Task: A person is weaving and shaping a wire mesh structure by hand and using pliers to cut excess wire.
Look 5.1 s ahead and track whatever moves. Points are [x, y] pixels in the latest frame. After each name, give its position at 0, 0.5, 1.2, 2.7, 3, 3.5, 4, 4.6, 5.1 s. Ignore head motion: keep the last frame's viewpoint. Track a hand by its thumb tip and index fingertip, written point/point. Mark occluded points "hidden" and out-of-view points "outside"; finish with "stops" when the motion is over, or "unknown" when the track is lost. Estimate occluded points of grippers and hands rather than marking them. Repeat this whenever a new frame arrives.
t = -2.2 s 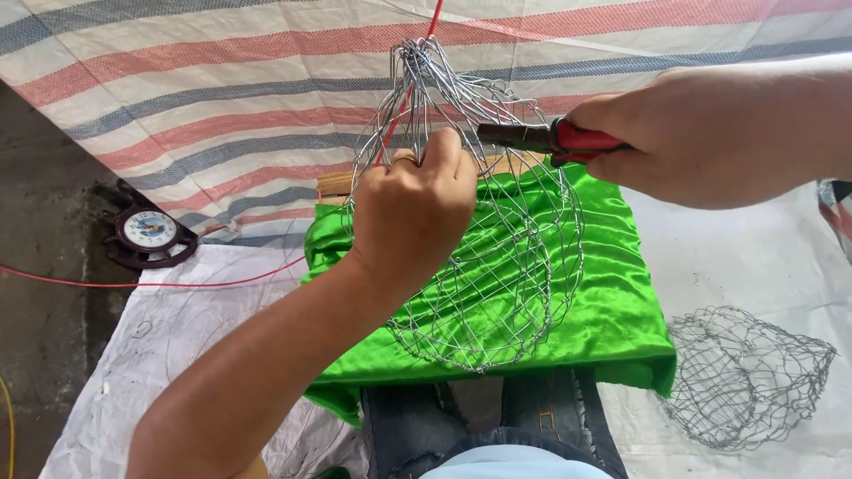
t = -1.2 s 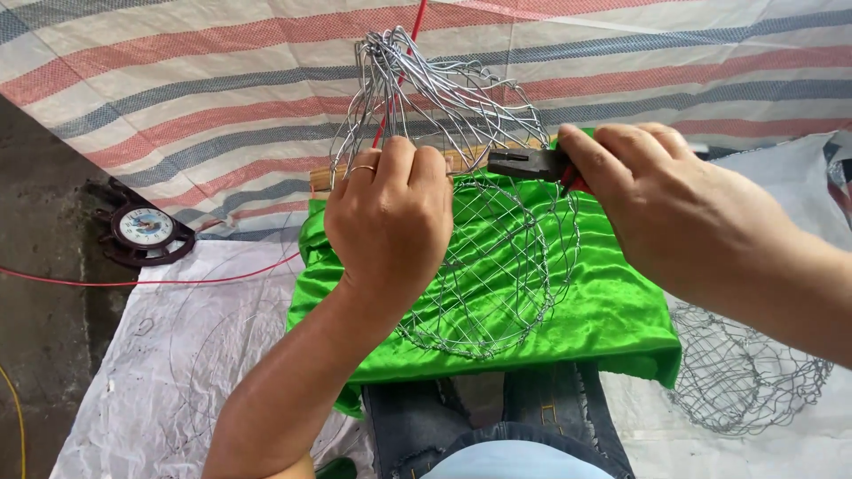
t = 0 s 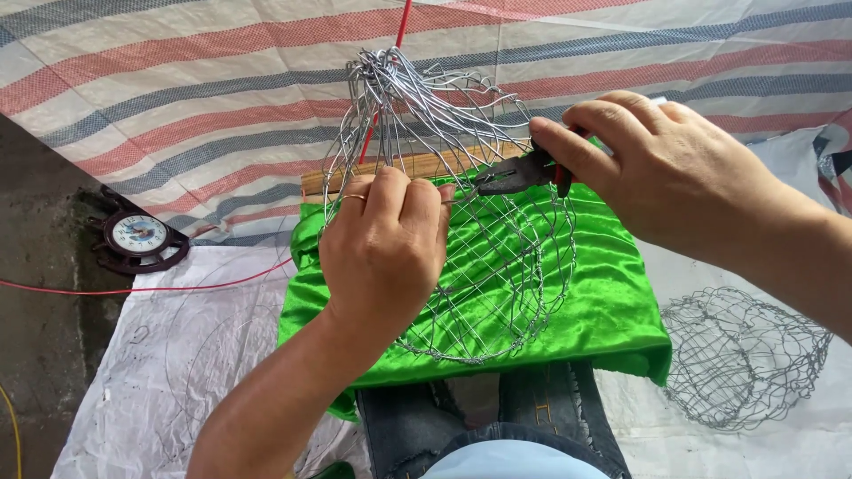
large teardrop-shaped wire mesh cage: [453, 213] [450, 216] [454, 214] [477, 225] [475, 224] [478, 222] [478, 221] [476, 222] [468, 221]
red and black pliers: [550, 168] [553, 186] [552, 174] [606, 174] [599, 174] [598, 158] [596, 157] [618, 158] [662, 226]
left hand: [438, 184]/[422, 210] [430, 188]/[427, 209] [414, 187]/[429, 179] [445, 185]/[424, 201] [446, 181]/[420, 199] [454, 174]/[421, 199] [450, 173]/[423, 198] [436, 176]/[419, 209] [433, 194]/[415, 199]
right hand: [586, 172]/[541, 119] [568, 204]/[545, 164] [581, 197]/[605, 218] [577, 169]/[562, 126] [573, 155]/[556, 131] [553, 117]/[547, 116] [548, 128]/[551, 112] [573, 118]/[564, 95] [657, 238]/[655, 211]

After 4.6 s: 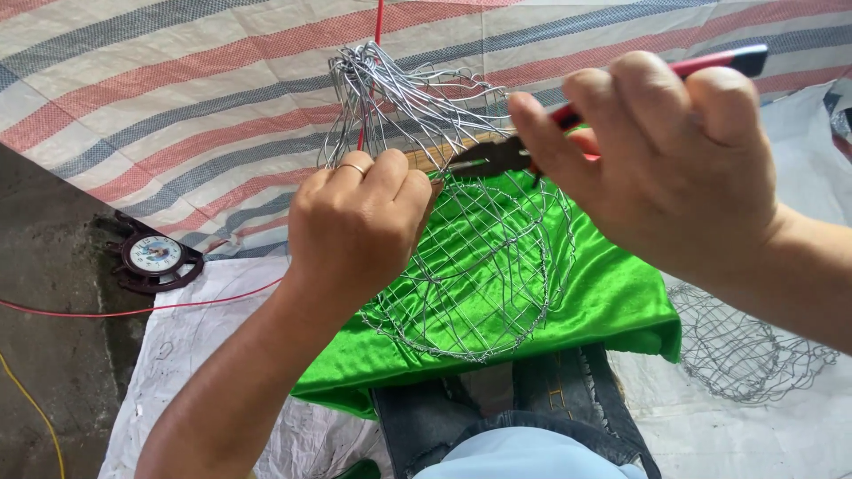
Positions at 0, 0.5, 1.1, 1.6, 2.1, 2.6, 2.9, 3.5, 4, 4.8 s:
large teardrop-shaped wire mesh cage: [450, 210] [444, 211] [450, 208] [438, 215] [432, 213] [431, 214] [433, 215] [436, 215] [429, 219] [426, 220]
red and black pliers: [566, 133] [657, 202] [609, 258] [593, 279] stops
left hand: [407, 169]/[393, 202] [408, 187]/[390, 193] [416, 185]/[409, 182] [426, 178]/[405, 179] [427, 172]/[418, 184] [438, 165]/[423, 170] [411, 176]/[417, 179] [425, 178]/[420, 183] [406, 169]/[396, 183] [411, 186]/[409, 196]
right hand: [535, 100]/[520, 77] [654, 215]/[650, 187] [614, 255]/[618, 253] [470, 157]/[451, 151] [455, 165]/[443, 159] [470, 156]/[451, 156] [466, 166]/[438, 158] [459, 166]/[437, 170] [457, 155]/[436, 161] [436, 156]/[446, 156]

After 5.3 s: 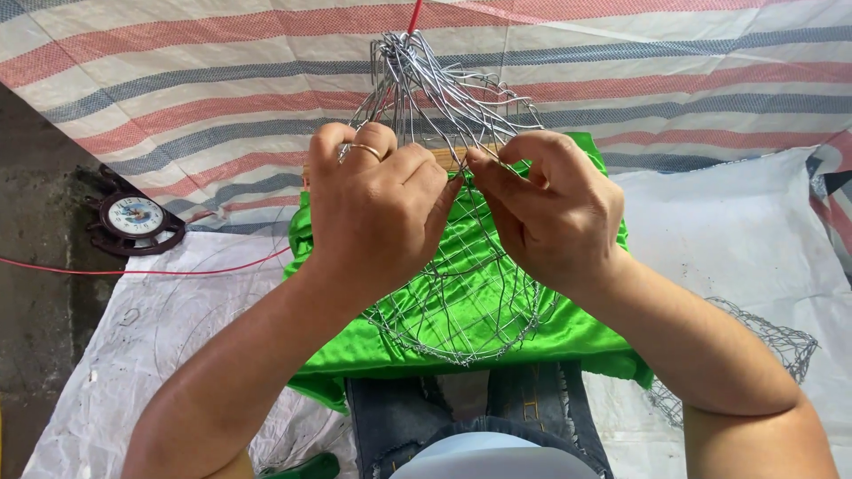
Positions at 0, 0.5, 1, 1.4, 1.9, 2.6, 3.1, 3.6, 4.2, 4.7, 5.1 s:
left hand: [461, 167]/[437, 179] [461, 178]/[445, 184] [459, 175]/[450, 176] [466, 175]/[447, 185] [463, 198]/[454, 169] [439, 192]/[443, 164] [434, 170]/[421, 184] [436, 163]/[435, 177] [433, 157]/[426, 175] [433, 155]/[419, 171] [416, 169]/[425, 182]
right hand: [481, 159]/[473, 161] [473, 159]/[471, 165] [468, 171]/[461, 162] [482, 169]/[476, 167] [491, 184]/[481, 166] [486, 153]/[483, 159] [488, 159]/[483, 162] [486, 162]/[487, 166] [493, 157]/[488, 164] [487, 158]/[490, 167] [643, 210]/[655, 194]

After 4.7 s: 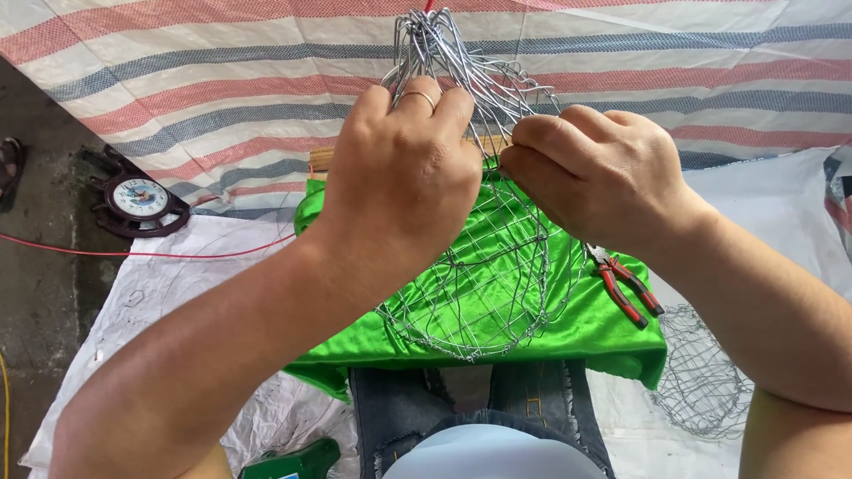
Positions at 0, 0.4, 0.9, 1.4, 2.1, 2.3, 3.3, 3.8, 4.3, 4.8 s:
large teardrop-shaped wire mesh cage: [469, 196] [475, 198] [475, 198] [438, 197] [411, 193] [426, 191] [416, 196] stops
left hand: [449, 140]/[434, 156] [432, 153]/[441, 167] [460, 195]/[453, 176] [376, 158]/[371, 96] [422, 168]/[399, 153] [442, 181]/[405, 145] [420, 176]/[386, 150] [439, 190]/[406, 155] [444, 186]/[410, 167] [435, 185]/[401, 166]
right hand: [505, 144]/[508, 154] [655, 205]/[670, 189] [607, 261]/[633, 219] [464, 151]/[440, 141] [440, 144]/[442, 144] [451, 167]/[482, 165] [465, 141]/[474, 150] [456, 133]/[441, 118] [489, 168]/[492, 179] [460, 164]/[466, 164]

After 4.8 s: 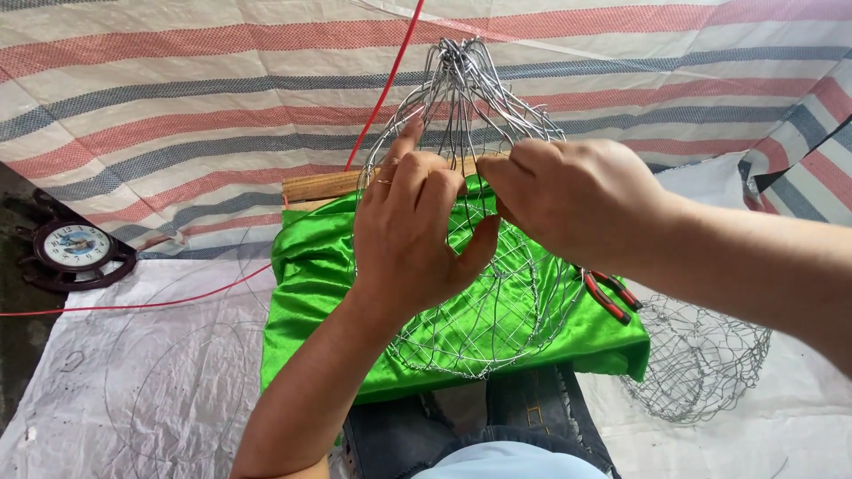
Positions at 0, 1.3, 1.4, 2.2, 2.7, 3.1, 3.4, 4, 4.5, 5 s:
large teardrop-shaped wire mesh cage: [470, 217] [485, 217] [484, 219] [497, 211] [488, 214] [471, 217] [466, 219] [466, 212] [443, 229] [456, 227]
left hand: [490, 205]/[460, 189] [484, 166]/[482, 175] [501, 180]/[484, 179] [435, 184]/[404, 100] [470, 203]/[448, 150] [401, 134]/[422, 90] [406, 143]/[417, 104] [420, 171]/[420, 205] [421, 221]/[426, 186] [461, 296]/[460, 189]
right hand: [500, 184]/[508, 183] [511, 178]/[521, 177] [523, 184]/[525, 173] [626, 214]/[634, 165] [523, 218]/[525, 166] [521, 223]/[528, 180] [530, 220]/[536, 181] [562, 192]/[567, 163] [478, 238]/[480, 218] [450, 293]/[459, 253]

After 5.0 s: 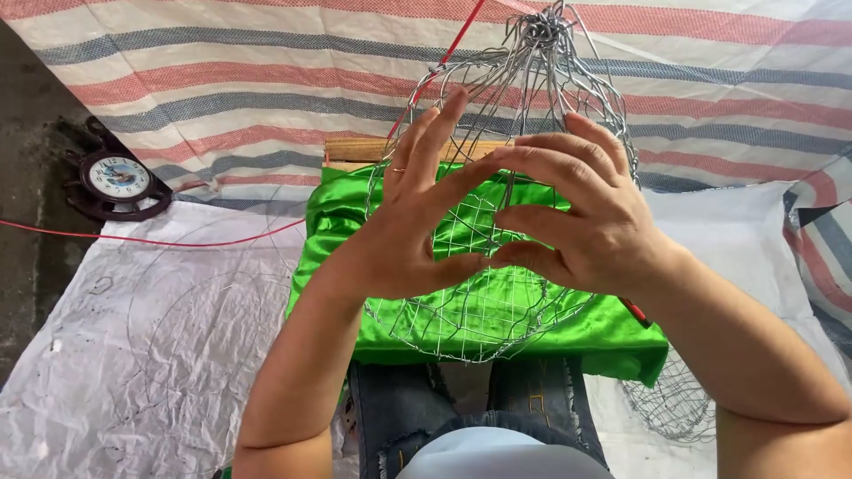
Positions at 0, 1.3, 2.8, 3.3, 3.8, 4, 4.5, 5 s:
large teardrop-shaped wire mesh cage: [501, 194] [493, 206] [494, 193] [496, 192] [506, 198] [508, 198] [518, 190] [516, 187]
left hand: [495, 262]/[510, 157] [478, 224]/[475, 177] [437, 206]/[447, 148] [473, 201]/[448, 117] [468, 202]/[449, 154] [470, 204]/[449, 165] [467, 199]/[420, 98] [465, 185]/[411, 79]
right hand: [484, 259]/[500, 221] [465, 296]/[484, 242] [486, 269]/[497, 241] [533, 240]/[547, 217] [539, 218]/[550, 171] [540, 217]/[554, 172] [590, 201]/[625, 118] [585, 178]/[604, 126]

